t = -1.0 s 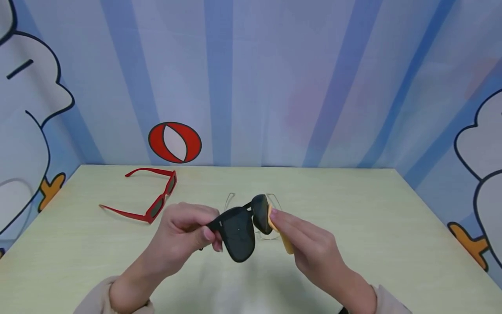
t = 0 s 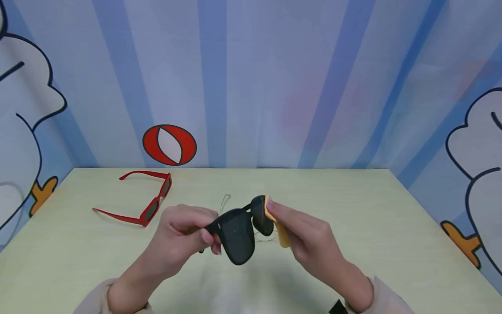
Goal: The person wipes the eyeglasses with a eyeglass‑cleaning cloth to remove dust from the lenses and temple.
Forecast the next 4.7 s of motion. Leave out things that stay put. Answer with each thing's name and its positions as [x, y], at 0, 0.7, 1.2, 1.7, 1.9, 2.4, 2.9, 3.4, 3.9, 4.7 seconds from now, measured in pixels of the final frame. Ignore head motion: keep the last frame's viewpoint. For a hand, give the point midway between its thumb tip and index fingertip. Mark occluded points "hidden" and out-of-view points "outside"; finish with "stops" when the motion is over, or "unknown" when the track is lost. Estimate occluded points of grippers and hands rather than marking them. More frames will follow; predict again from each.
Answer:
black sunglasses: [246, 222] [245, 223] [240, 220] [246, 223] [244, 223] [248, 236] [238, 228] [240, 230] [244, 228] [254, 224]
yellow cleaning cloth: [278, 224] [264, 235] [266, 238] [263, 225] [264, 240] [280, 239] [265, 256] [270, 241] [261, 247] [285, 227]
left hand: [221, 232] [223, 232] [219, 230] [227, 232] [223, 231] [219, 242] [216, 232] [219, 242] [221, 236] [222, 223]
right hand: [271, 212] [262, 226] [266, 238] [261, 232] [266, 239] [273, 218] [260, 236] [260, 217] [258, 236] [284, 223]

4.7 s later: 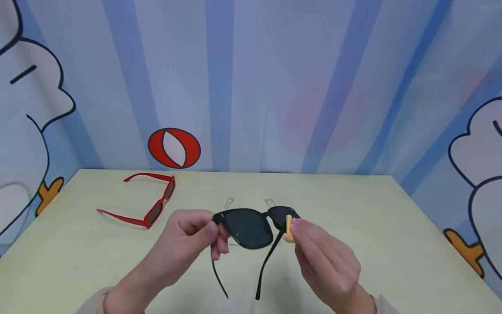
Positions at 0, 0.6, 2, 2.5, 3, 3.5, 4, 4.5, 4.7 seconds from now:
black sunglasses: [259, 227] [258, 233] [221, 272] [225, 274] [230, 281] [235, 284] [236, 282] [227, 280] [223, 278]
yellow cleaning cloth: [289, 230] [297, 265] [237, 246] [239, 264] [274, 244] [271, 240] [248, 245] [249, 261] [247, 262]
left hand: [227, 225] [233, 212] [242, 210] [241, 213] [253, 215] [253, 220] [249, 218] [246, 214] [244, 210]
right hand: [289, 226] [278, 226] [245, 240] [246, 254] [234, 250] [236, 240] [251, 241] [250, 257] [247, 257]

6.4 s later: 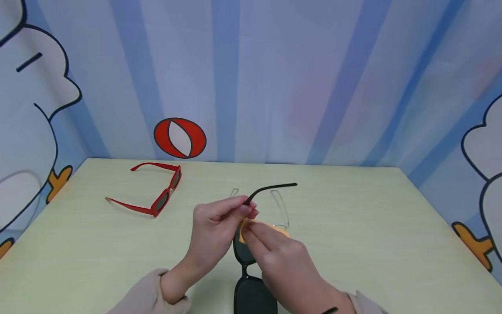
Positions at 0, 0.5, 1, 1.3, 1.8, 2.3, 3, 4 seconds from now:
black sunglasses: [245, 269] [233, 268] [225, 269] [234, 272] [232, 275] [244, 268] [227, 245] [224, 235]
yellow cleaning cloth: [263, 230] [251, 245] [264, 234] [270, 234] [251, 245] [270, 230] [250, 236] [232, 254]
left hand: [253, 201] [250, 198] [252, 199] [253, 204] [250, 202] [252, 202] [236, 182] [226, 168]
right hand: [252, 229] [254, 246] [237, 244] [240, 230] [243, 252] [246, 229] [252, 237] [232, 255]

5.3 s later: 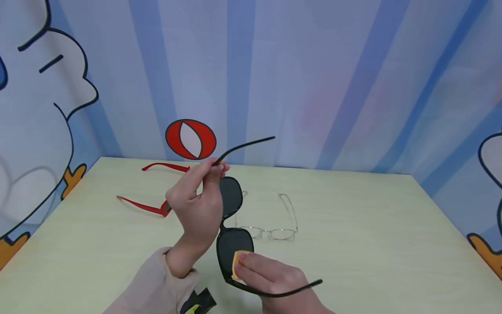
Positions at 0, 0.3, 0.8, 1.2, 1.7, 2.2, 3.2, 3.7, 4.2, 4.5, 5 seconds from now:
black sunglasses: [226, 225] [226, 226] [230, 230] [230, 226] [229, 225] [224, 227] [228, 229] [218, 232] [217, 235] [225, 249] [241, 266]
yellow cleaning cloth: [239, 263] [233, 267] [234, 264] [241, 265] [241, 247] [241, 284] [242, 302] [274, 303] [319, 272] [303, 211] [268, 200]
left hand: [225, 161] [227, 161] [231, 164] [226, 163] [225, 164] [222, 162] [227, 166] [222, 174] [221, 172] [243, 179] [268, 198]
right hand: [242, 259] [233, 271] [225, 274] [234, 274] [245, 250] [240, 273] [248, 276] [270, 280] [323, 231] [313, 190] [266, 188]

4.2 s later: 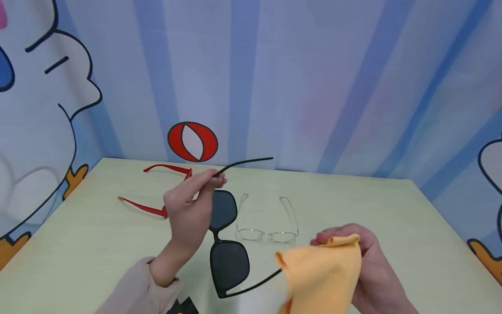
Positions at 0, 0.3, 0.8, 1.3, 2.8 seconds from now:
black sunglasses: [220, 236] [228, 251] [243, 268] [246, 272] [250, 255]
yellow cleaning cloth: [322, 275] [304, 214] [271, 203] [278, 204] [359, 180]
left hand: [224, 174] [246, 182] [270, 201] [275, 207] [254, 205]
right hand: [325, 233] [315, 193] [268, 190] [279, 184] [370, 164]

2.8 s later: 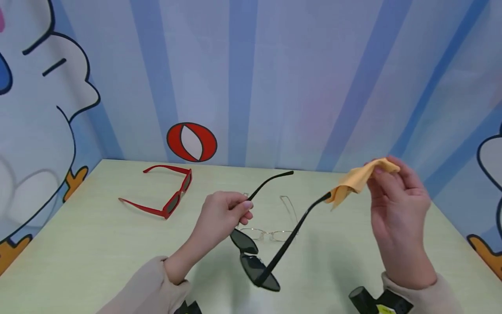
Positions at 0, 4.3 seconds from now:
black sunglasses: [251, 255] [342, 236]
yellow cleaning cloth: [358, 179] [383, 200]
red sunglasses: [175, 194] [230, 173]
left hand: [254, 205] [214, 199]
right hand: [369, 163] [389, 180]

